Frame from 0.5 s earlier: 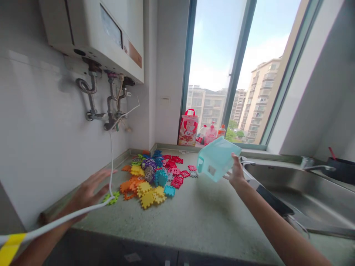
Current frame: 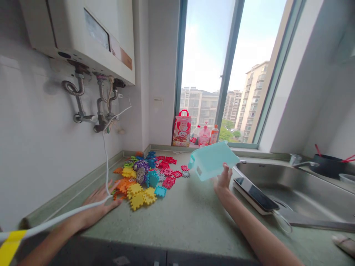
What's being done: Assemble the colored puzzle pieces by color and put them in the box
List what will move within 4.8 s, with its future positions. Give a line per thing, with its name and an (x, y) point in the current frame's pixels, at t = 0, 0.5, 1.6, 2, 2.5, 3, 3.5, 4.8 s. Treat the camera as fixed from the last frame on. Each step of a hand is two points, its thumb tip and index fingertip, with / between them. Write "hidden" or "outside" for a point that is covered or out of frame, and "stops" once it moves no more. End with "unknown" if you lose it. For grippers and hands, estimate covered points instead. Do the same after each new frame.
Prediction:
light blue plastic box: (209, 160) (208, 162) (214, 164) (219, 165) stops
pile of multicolored puzzle pieces: (139, 180) (138, 179) (137, 175) (131, 173) (131, 173) (131, 173) (131, 173) (136, 176)
left hand: (117, 199)/(118, 181) (139, 211)/(149, 190) (177, 191)/(183, 184) (170, 183)/(175, 180) (164, 182)/(169, 179) (164, 180)/(171, 177) (164, 179)/(167, 176) (155, 169)/(152, 166)

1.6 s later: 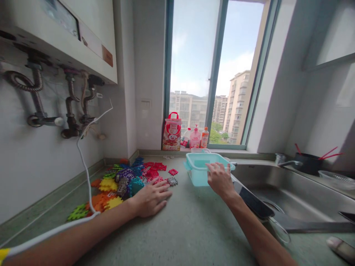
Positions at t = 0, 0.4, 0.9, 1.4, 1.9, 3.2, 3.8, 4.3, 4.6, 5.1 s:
pile of multicolored puzzle pieces: (118, 188) (110, 186) (110, 186) (110, 186) (110, 186) (116, 191) (118, 193) (113, 195) stops
bunch of red puzzle pieces: (154, 171) (154, 171) (154, 171) (154, 171) (154, 171) (154, 171) (154, 171) (157, 178) (153, 177) (154, 176)
turquoise square puzzle piece: (146, 207) (146, 207) (146, 207) (146, 207) (146, 207) (146, 207) (146, 207) (144, 194) (143, 188) (152, 185)
left hand: (166, 204)/(173, 195) (158, 195)/(164, 191) (152, 193)/(158, 189) (151, 191)/(160, 187) (151, 190)/(155, 186) (141, 179)/(138, 176) (139, 167)/(140, 168) (158, 198)/(158, 177) (148, 199)/(152, 175) (142, 191)/(144, 182)
right hand: (208, 172)/(204, 164) (177, 192)/(168, 182) (169, 182)/(168, 178) (170, 180)/(165, 179) (168, 184)/(164, 182) (170, 186)/(164, 182) (170, 186)/(163, 182) (172, 186)/(165, 179) (162, 192)/(153, 184) (159, 196)/(155, 188)

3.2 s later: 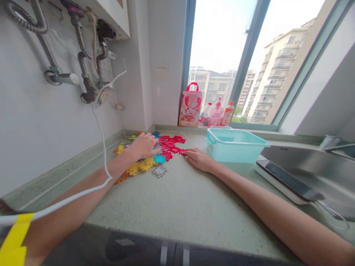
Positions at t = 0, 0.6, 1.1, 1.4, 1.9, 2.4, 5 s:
turquoise square puzzle piece: (160, 159) (160, 159) (161, 157) (162, 156) (170, 154) (162, 157) (158, 161)
left hand: (160, 149)/(156, 146) (157, 137)/(158, 138) (177, 166)/(176, 148) (167, 167)/(169, 146) (161, 160)/(162, 152) (168, 162)/(165, 156) (190, 174)/(192, 170)
right hand: (189, 158)/(182, 154) (188, 157)/(181, 154) (191, 158)/(183, 151) (181, 161)/(172, 153) (178, 165)/(173, 157) (177, 168)/(171, 152) (180, 160)/(178, 159)

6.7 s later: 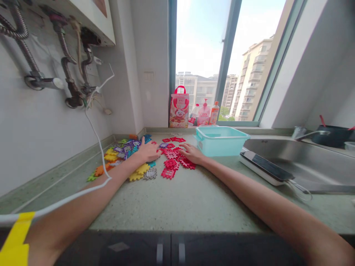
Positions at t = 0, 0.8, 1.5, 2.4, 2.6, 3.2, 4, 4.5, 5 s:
bunch of red puzzle pieces: (175, 157) (175, 163) (174, 163) (175, 164) (174, 163) (176, 161) (180, 161) (178, 162) (185, 172)
left hand: (161, 150)/(159, 149) (164, 154)/(170, 148) (165, 156)/(174, 147) (168, 149)/(173, 142) (169, 148)/(169, 143) (161, 160)/(163, 154) (177, 161)/(177, 151) (175, 156)/(170, 149) (175, 156)/(172, 148)
right hand: (178, 150)/(178, 146) (169, 162)/(164, 154) (171, 162)/(166, 155) (176, 153)/(173, 154) (177, 154)/(175, 152) (177, 146)/(175, 149) (186, 142)/(185, 140) unknown

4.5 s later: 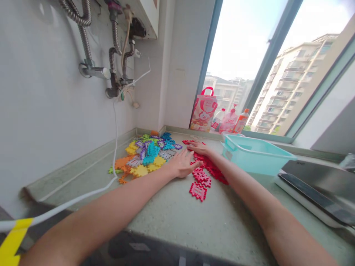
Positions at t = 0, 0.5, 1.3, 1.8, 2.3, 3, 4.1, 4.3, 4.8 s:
bunch of red puzzle pieces: (204, 169) (212, 181) (215, 177) (211, 174) (215, 175) (210, 176) (215, 180) stops
left hand: (202, 163)/(193, 152) (203, 162)/(196, 152) (207, 203)/(199, 185) (203, 203)/(200, 190) (207, 207)/(201, 198) (204, 207)/(199, 200) (208, 202)/(223, 198) (209, 190)/(220, 185) (205, 177)/(210, 172)

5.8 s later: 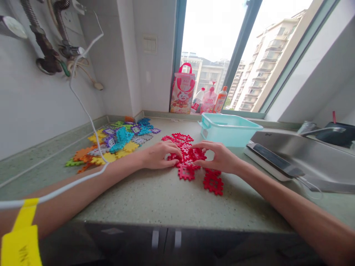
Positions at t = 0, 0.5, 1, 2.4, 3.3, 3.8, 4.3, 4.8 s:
bunch of red puzzle pieces: (190, 157) (187, 157) (185, 157) (187, 156) (187, 156) (187, 156) (193, 164) (193, 163)
red puzzle piece: hidden hidden (190, 156) (222, 122) hidden hidden hidden hidden
left hand: (177, 162)/(182, 163) (168, 148)/(177, 145) (170, 149)/(175, 148) (171, 150)/(176, 149) (171, 151)/(176, 149) (172, 153)/(177, 152) (170, 149)/(175, 147) (169, 151)/(168, 147)
right hand: (194, 163)/(188, 150) (186, 152)/(186, 140) (184, 170)/(180, 158) (225, 121)/(224, 123) (227, 122)/(226, 130) (200, 145)/(191, 138) (193, 155)/(186, 152) (197, 161)/(187, 154)

